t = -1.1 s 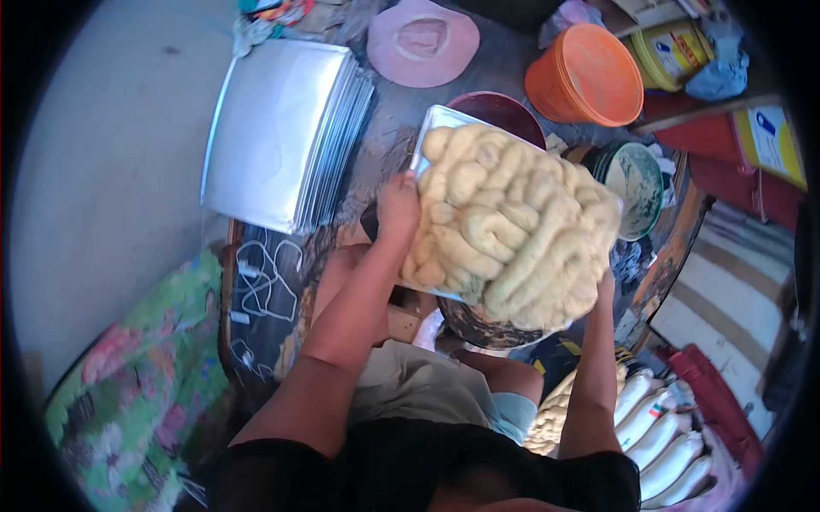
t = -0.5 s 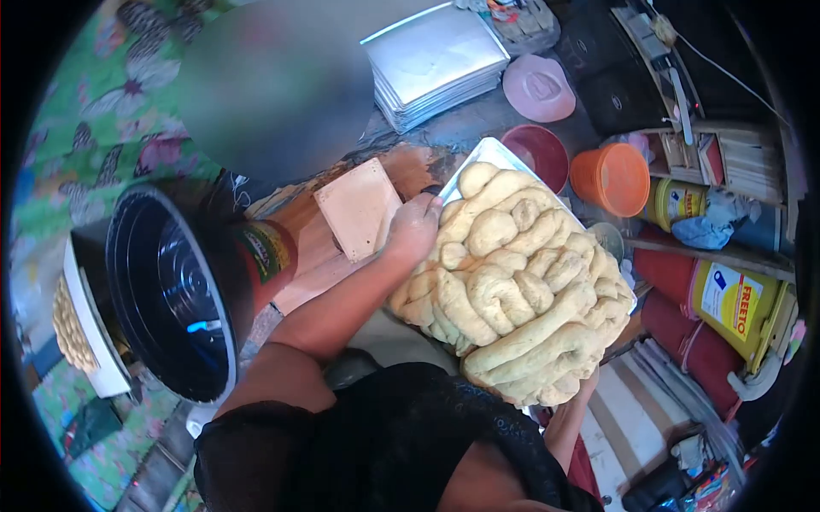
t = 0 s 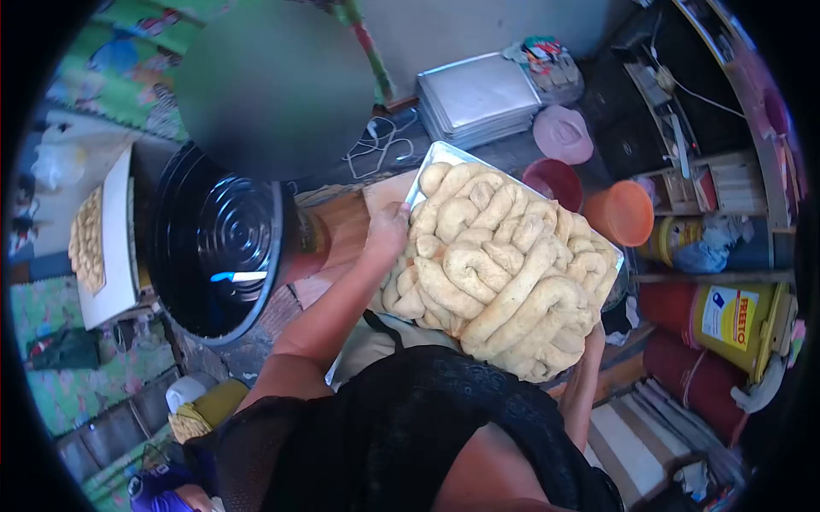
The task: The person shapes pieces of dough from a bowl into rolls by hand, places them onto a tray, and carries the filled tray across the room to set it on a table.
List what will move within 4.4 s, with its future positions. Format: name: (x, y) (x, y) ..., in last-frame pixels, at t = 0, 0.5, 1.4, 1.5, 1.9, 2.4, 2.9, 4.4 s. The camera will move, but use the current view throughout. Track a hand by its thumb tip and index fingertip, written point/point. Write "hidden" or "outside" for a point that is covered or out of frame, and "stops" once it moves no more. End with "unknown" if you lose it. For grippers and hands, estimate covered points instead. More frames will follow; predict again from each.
metal tray piled with dough rolls: (500, 262) (516, 267) (687, 406) (473, 469) (306, 298) (218, 284) (170, 265) (708, 267)
left hand: (404, 204)/(406, 211) (394, 228)/(401, 229) (378, 438)/(373, 419) (298, 419)/(294, 402) (226, 381)/(215, 376) (210, 370)/(192, 361) (172, 337)/(153, 348) (637, 251)/(632, 246)
right hand: (590, 310)/(583, 301) (599, 263)/(589, 259) (510, 98)/(494, 93) (358, 80)/(356, 75) (236, 99)/(247, 88) (317, 82)/(337, 65) (245, 41)/(287, 17) (632, 263)/(628, 257)

